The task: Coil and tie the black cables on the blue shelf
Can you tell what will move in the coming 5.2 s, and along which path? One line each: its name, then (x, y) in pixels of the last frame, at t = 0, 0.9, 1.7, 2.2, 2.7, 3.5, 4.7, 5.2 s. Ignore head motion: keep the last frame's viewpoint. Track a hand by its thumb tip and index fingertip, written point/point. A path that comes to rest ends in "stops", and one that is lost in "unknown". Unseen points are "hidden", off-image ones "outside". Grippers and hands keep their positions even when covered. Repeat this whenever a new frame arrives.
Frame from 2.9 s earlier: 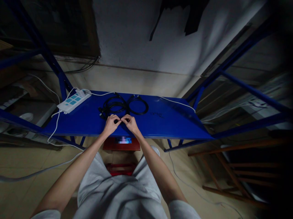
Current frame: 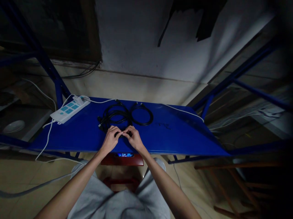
coiled black cable: (115, 123) (116, 127) (92, 115) (79, 129) (78, 131) (78, 134) stops
coiled black cable: hidden hidden (117, 126) (117, 126) (118, 126) (117, 137) (128, 117) (129, 120)
left hand: (123, 131)/(122, 135) (125, 135)/(122, 135) (99, 129)/(95, 129) (82, 141)/(82, 138) (74, 149)/(76, 140) (113, 141)/(110, 146) (123, 109)/(118, 111) (120, 123)/(118, 125)
right hand: (123, 132)/(124, 134) (126, 132)/(126, 133) (137, 128)/(137, 124) (135, 130)/(133, 128) (130, 132)/(127, 126) (124, 145)/(126, 143) (135, 108)/(147, 111) (138, 126)/(143, 127)

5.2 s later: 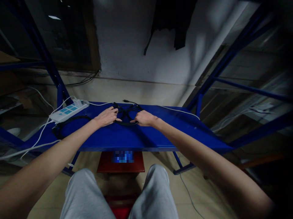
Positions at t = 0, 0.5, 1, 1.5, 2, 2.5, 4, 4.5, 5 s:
coiled black cable: (125, 115) (126, 120) (125, 123) (124, 121) (123, 122) stops
thin black twist tie: hidden hidden hidden hidden (155, 123) (143, 119) (137, 124) (135, 120) (136, 121)
left hand: (117, 119)/(115, 121) (120, 127)/(122, 126) (128, 134)/(123, 134) (127, 132)/(122, 135) (127, 132)/(122, 134) (126, 129)/(121, 134) (126, 131)/(121, 135) (126, 131)/(120, 135) (124, 131)/(122, 133)
right hand: (134, 122)/(139, 123) (136, 129)/(137, 131) (149, 127)/(143, 121) (173, 122)/(171, 120) (156, 122)/(156, 122) (143, 117)/(144, 119) (137, 122)/(141, 123) (136, 118)/(139, 120) (138, 121)/(138, 122)

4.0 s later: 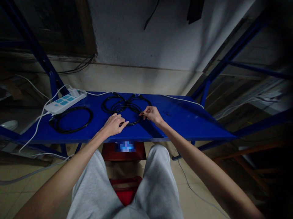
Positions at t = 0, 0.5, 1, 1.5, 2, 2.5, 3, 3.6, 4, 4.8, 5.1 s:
coiled black cable: (125, 114) (125, 113) (126, 115) (125, 115) (125, 114) (125, 114) (124, 114) (125, 112) (122, 112) stops
left hand: (129, 122)/(123, 126) (128, 121)/(122, 126) (126, 122)/(125, 124) (130, 126)/(127, 126) (129, 124)/(125, 125) (130, 125)/(126, 126) (130, 125)/(125, 126) (129, 124)/(124, 126) (128, 122)/(123, 125) (120, 117)/(122, 118) (129, 120)/(131, 112)
right hand: (140, 112)/(145, 113) (139, 108)/(142, 110) (141, 111)/(141, 112) (139, 112)/(140, 113) (139, 110)/(140, 111) (138, 110)/(140, 111) (138, 109)/(137, 111) (136, 117)/(136, 118) (139, 116)/(138, 118) (132, 116)/(131, 114) (133, 118)/(130, 118)

